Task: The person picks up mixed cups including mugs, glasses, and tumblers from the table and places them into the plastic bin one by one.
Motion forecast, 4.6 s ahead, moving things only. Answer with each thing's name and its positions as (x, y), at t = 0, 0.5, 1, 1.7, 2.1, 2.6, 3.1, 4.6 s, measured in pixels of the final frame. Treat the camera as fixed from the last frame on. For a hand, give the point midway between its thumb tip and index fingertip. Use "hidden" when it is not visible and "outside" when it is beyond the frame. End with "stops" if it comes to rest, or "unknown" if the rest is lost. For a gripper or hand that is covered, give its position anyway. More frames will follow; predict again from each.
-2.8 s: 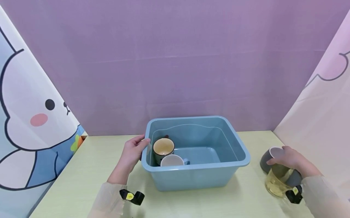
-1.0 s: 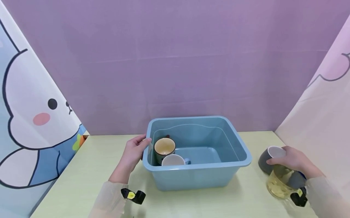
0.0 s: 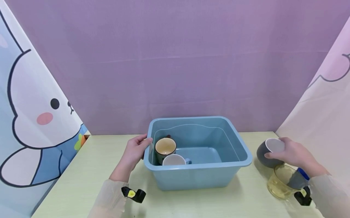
dark gray mug with white interior: hidden (270, 150) (267, 148) (264, 143) (264, 139) (263, 133) (260, 132) (242, 126)

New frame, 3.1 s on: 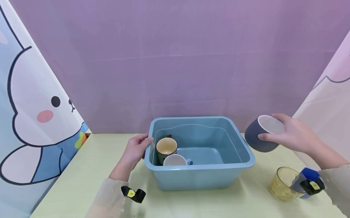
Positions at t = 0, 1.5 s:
dark gray mug with white interior: (264, 133) (244, 127)
right hand: (265, 126) (245, 120)

